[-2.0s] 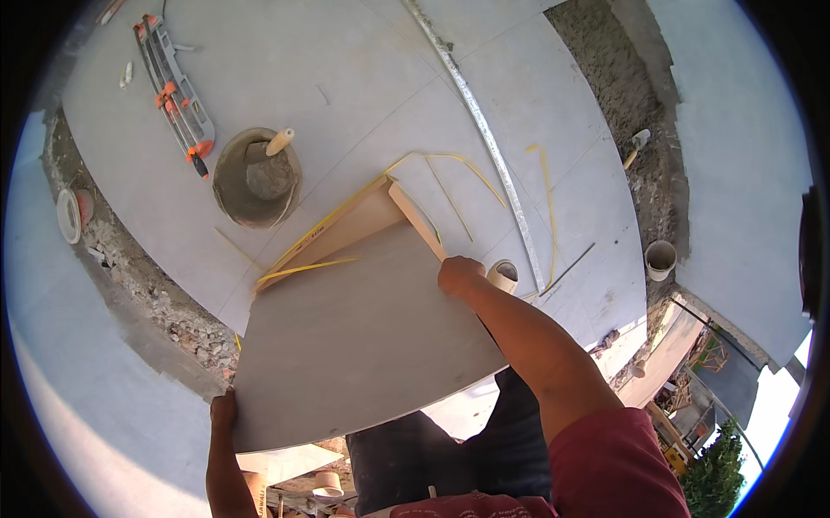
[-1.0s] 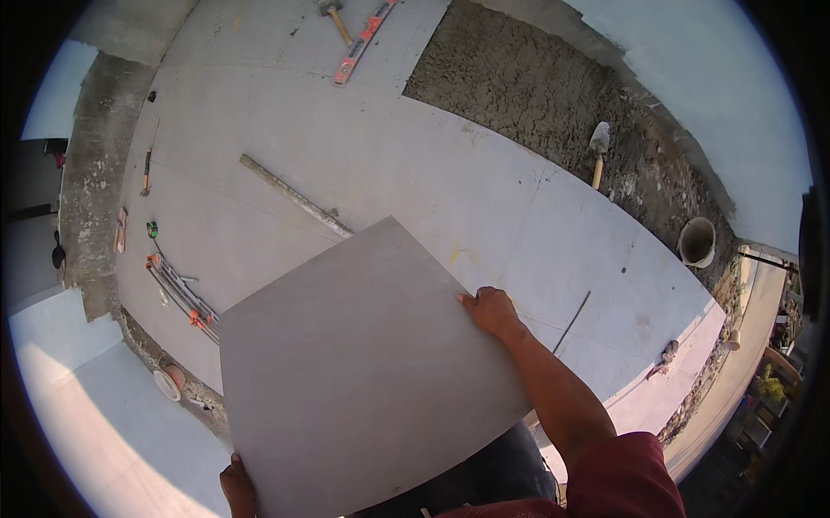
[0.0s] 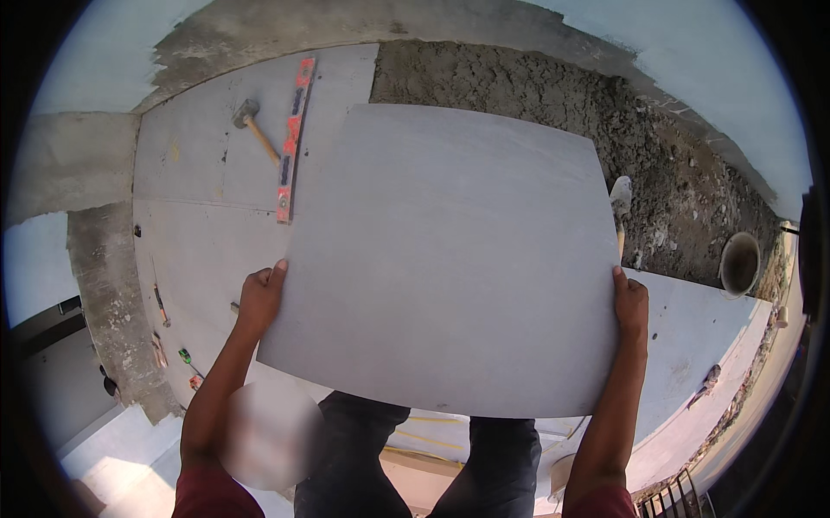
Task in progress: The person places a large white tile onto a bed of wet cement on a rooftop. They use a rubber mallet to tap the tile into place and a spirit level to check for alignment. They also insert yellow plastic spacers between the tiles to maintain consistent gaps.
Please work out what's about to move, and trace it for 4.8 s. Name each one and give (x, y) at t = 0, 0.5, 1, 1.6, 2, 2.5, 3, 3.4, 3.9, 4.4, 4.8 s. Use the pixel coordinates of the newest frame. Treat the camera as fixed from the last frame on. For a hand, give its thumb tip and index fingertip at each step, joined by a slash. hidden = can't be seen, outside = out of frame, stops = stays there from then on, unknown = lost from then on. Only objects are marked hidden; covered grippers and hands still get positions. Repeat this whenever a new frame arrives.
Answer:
large light grey tile: (447, 256) (465, 176) (472, 143) (471, 141) (470, 141) (472, 146) (474, 144) (474, 137) (465, 140) (459, 137) (465, 139)
rubber mallet with wooden handle: (255, 128) (255, 128) (255, 128) (255, 128) (255, 128) (255, 128) (255, 128) (255, 128) (255, 128) (255, 128) (268, 144)
left hand: (282, 260)/(278, 292) (333, 183)/(328, 206) (343, 155)/(340, 174) (347, 150)/(343, 169) (357, 159)/(351, 174) (368, 165)/(358, 176) (371, 173)/(363, 179) (390, 169)/(371, 154) (394, 172)/(374, 158) (390, 173)/(372, 159) (277, 148)/(260, 155)
right hand: (618, 266)/(616, 298) (607, 195)/(606, 214) (597, 157)/(599, 174) (593, 154)/(601, 169) (583, 161)/(588, 177) (579, 167)/(586, 185) (577, 163)/(592, 171) (481, 94)/(495, 74) (467, 81)/(485, 59) (439, 110)/(458, 88) (447, 109)/(465, 86)

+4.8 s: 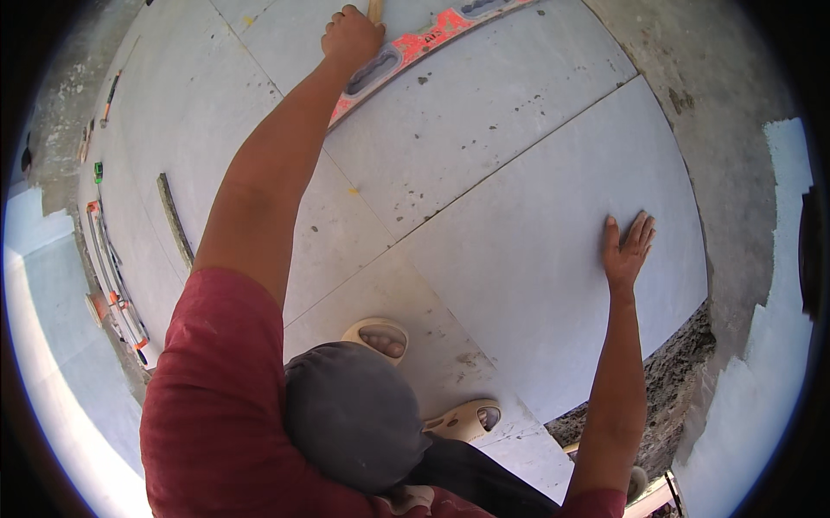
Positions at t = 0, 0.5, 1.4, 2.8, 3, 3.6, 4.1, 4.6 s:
rubber mallet with wooden handle: (375, 9) outside (666, 432) (743, 279) (707, 372) (571, 359) (581, 372) (666, 361)
left hand: (381, 25)/(350, 13) outside (589, 408)/(607, 362) (516, 268)/(563, 202) unknown
right hand: (613, 219)/(645, 216) (585, 402)/(599, 387) (629, 416)/(630, 408) (699, 329)/(671, 333) (657, 384)/(643, 369) (552, 390)/(550, 393) (557, 408)/(550, 418) (630, 388)/(607, 395)

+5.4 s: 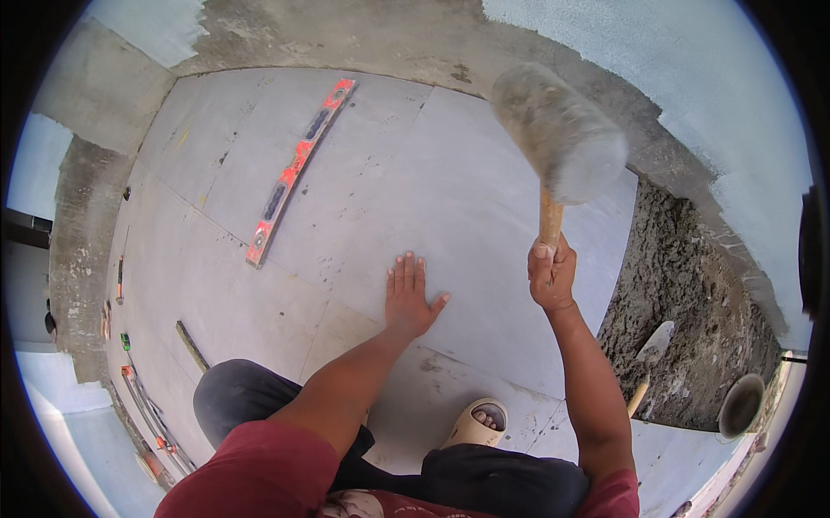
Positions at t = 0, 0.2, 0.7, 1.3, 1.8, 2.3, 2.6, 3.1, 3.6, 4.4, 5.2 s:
rubber mallet with wooden handle: (554, 181) (463, 152) (514, 132) (621, 329) (717, 209) (605, 197) (579, 145) (514, 119) (546, 121) (613, 377) (521, 271)
right hand: (532, 241)/(534, 258) (492, 214)/(512, 245) (535, 217)/(537, 254) (566, 372)/(559, 377) (660, 293)/(631, 300) (579, 268)/(571, 289) (584, 232)/(579, 267) (533, 171)/(538, 205) (559, 193)/(557, 230) (569, 393)/(559, 398) (630, 380)/(641, 378)

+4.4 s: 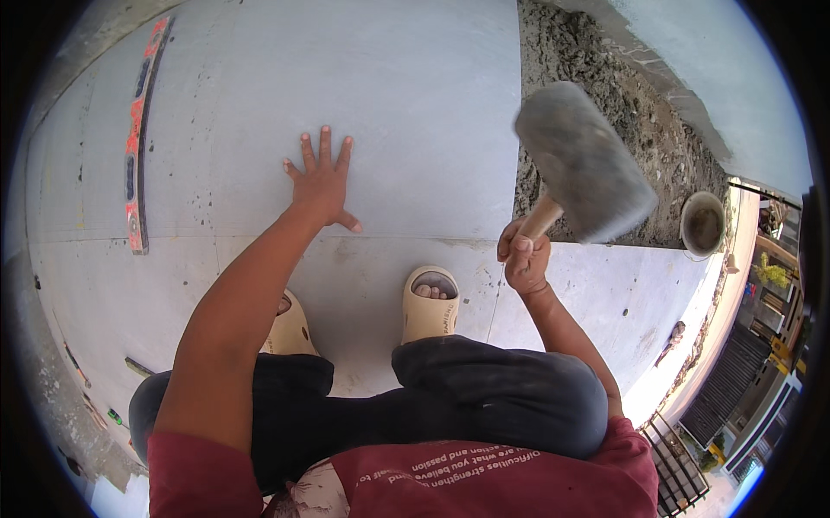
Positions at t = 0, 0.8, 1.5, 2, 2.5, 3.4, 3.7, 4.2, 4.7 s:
rubber mallet with wooden handle: (560, 194) (402, 110) stops
trowel with wooden handle: hidden (582, 178) (546, 61) (534, 46) (535, 29) (542, 192) (528, 227) (546, 200) (544, 177)
left hand: (353, 233)/(344, 140) (368, 203)/(323, 130) (372, 198)/(320, 124) (370, 200)/(318, 126) (374, 201)/(324, 126) (372, 190)/(326, 115) stops
right hand: (513, 229)/(503, 238) (576, 203)/(589, 199) (565, 79)/(571, 81) (552, 66)/(561, 69) (551, 40)/(562, 45) (557, 203)/(569, 216) (533, 250)/(547, 248) (552, 230)/(563, 234) (544, 198)/(558, 199)

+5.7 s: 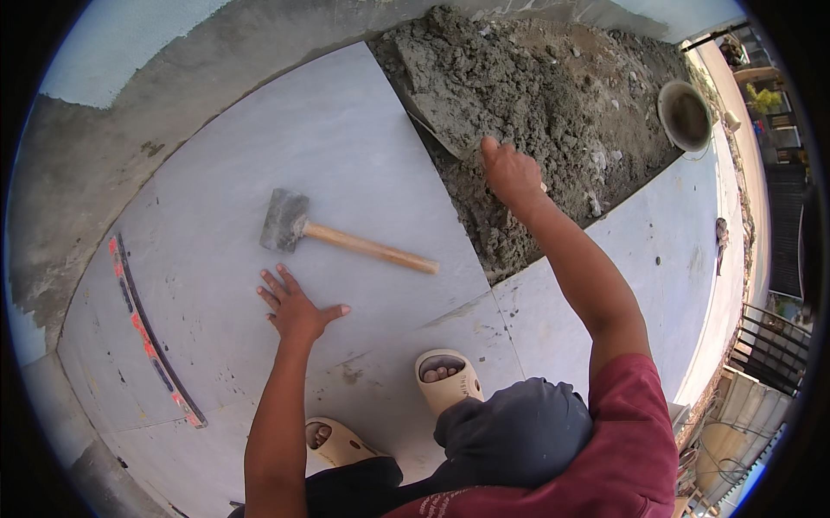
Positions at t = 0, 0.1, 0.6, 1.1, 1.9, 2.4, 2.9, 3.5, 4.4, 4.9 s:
rubber mallet with wooden handle: (328, 234) (328, 234) (328, 234) (328, 234) (322, 225) (381, 274) (240, 281) (289, 276) (424, 230) (452, 278)
trowel with wooden handle: (460, 142) (468, 135) (504, 250) (528, 229) (564, 244) stops
left hand: (347, 313)/(277, 267) (350, 314)/(279, 268) (347, 317)/(279, 272) (336, 339)/(277, 286) (358, 352)/(301, 308) (327, 349)/(270, 301) (329, 349)/(272, 301) (323, 353)/(266, 309) (324, 324)/(264, 279) (332, 318)/(274, 270)
right hand: (489, 161)/(499, 154) (501, 153)/(513, 148) (523, 269)/(535, 263) (536, 254)/(550, 248) (401, 250)/(400, 228) (434, 307)/(443, 312) (315, 289)/(339, 289) (392, 332)/(418, 340) (425, 325)/(434, 326) (461, 307)/(468, 317)

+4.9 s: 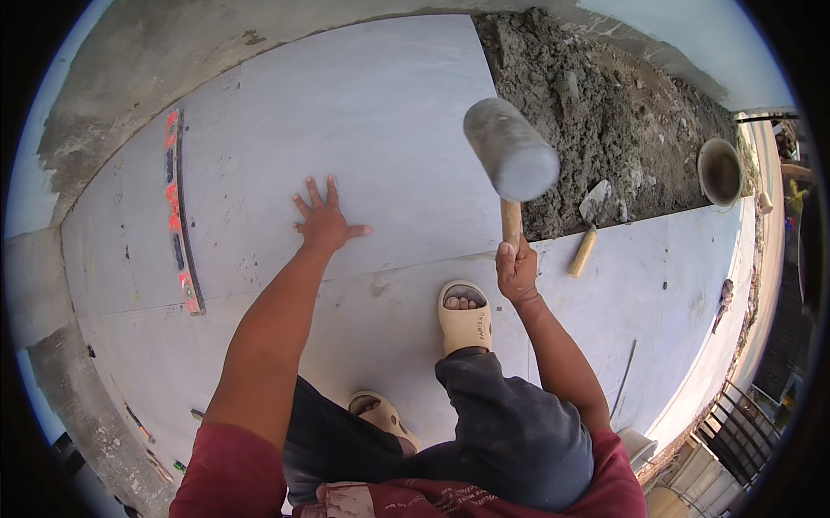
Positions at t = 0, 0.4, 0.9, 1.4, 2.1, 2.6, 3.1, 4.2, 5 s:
rubber mallet with wooden handle: (511, 188) (487, 214) (380, 205) (380, 183) (544, 182) outside (369, 70) outside (353, 6)
left hand: (370, 233)/(328, 176) (373, 229)/(331, 175) (395, 282)/(346, 261) (394, 278)/(342, 258) (382, 250)/(347, 187) (358, 173)/(319, 118) unknown
right hand: (502, 232)/(501, 250) (496, 260)/(498, 271) (425, 250)/(442, 258) (431, 241)/(446, 260) (511, 230)/(507, 245) (425, 92)/(423, 110) (404, 107)/(419, 128) (470, 59)/(458, 94) (377, 66)/(394, 91)

